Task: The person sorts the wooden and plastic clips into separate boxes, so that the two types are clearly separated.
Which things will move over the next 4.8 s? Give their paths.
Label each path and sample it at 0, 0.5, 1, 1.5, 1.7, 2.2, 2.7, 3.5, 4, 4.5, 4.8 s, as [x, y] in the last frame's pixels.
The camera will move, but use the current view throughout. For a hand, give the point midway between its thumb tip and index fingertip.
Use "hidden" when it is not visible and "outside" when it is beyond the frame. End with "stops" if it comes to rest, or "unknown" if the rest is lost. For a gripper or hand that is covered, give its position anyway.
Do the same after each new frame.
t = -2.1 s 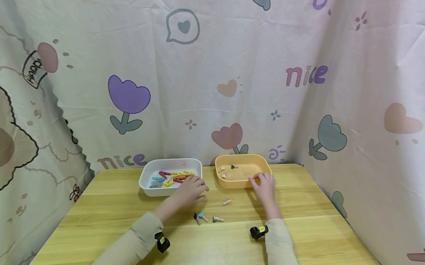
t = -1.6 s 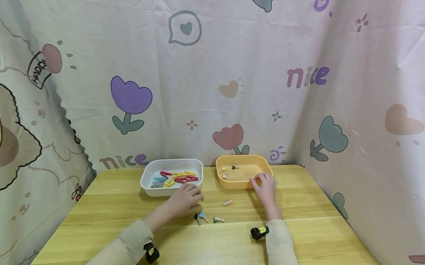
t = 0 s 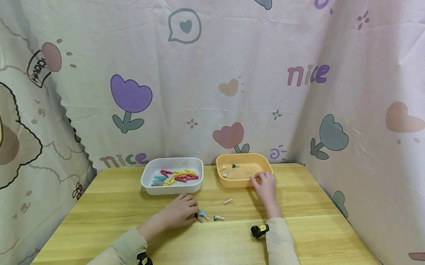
wooden clip with black decoration: [199, 218] [200, 217] [202, 210] [206, 196] [209, 191] [215, 181] [220, 176] [226, 167] [229, 162] stops
left hand: [192, 219] [192, 220] [196, 212] [201, 198] [203, 194] [209, 184] [213, 177] [220, 170] [224, 164] stops

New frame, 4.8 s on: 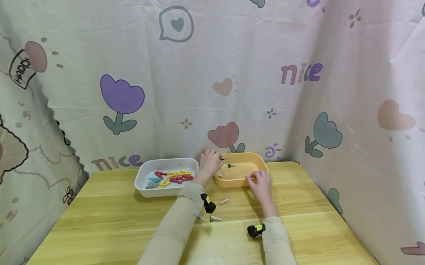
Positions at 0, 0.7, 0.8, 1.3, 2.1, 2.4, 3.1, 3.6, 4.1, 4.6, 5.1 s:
wooden clip with black decoration: [224, 159] [221, 164] [220, 165] [218, 168] stops
left hand: [218, 161] [218, 155] [218, 155] [215, 156] [213, 173] [210, 180] [204, 192] [196, 200] [195, 214] stops

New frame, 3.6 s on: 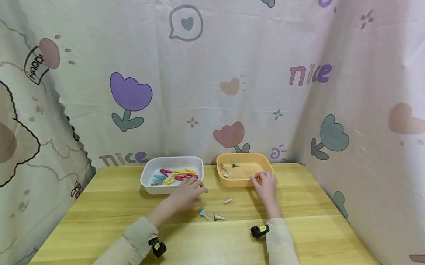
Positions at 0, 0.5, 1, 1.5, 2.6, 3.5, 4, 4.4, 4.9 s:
wooden clip with blue decoration: [204, 215] [204, 215] [205, 215] [205, 212] [210, 192] [220, 174] [226, 164] [229, 158] [230, 159]
left hand: [201, 199] [200, 212] [200, 217] [200, 214] [205, 193] [214, 175] [219, 167] [222, 161] [225, 161]

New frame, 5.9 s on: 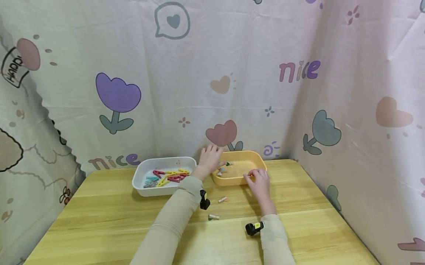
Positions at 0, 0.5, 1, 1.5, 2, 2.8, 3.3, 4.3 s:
left hand: [221, 158] [223, 159] [223, 164] [221, 175] [217, 186] [213, 205] [209, 219] [206, 218]

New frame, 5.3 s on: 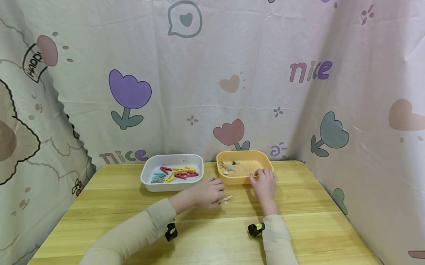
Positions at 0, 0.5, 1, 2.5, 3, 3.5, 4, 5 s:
wooden clip with green decoration: [223, 201] [228, 188] [231, 172] [238, 156] [238, 156] [236, 162] [235, 173] [235, 173]
left hand: [216, 202] [221, 188] [225, 172] [231, 157] [231, 158] [233, 156] [233, 157] [232, 163]

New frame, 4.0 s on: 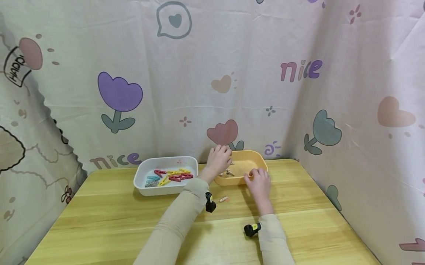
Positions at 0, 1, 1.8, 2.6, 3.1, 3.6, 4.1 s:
wooden clip with pink decoration: [223, 199] [223, 199] [223, 199] [223, 199] [226, 201] [226, 199] [226, 190]
left hand: [227, 158] [227, 164] [219, 181] [220, 201] [221, 203] [221, 202] [220, 191]

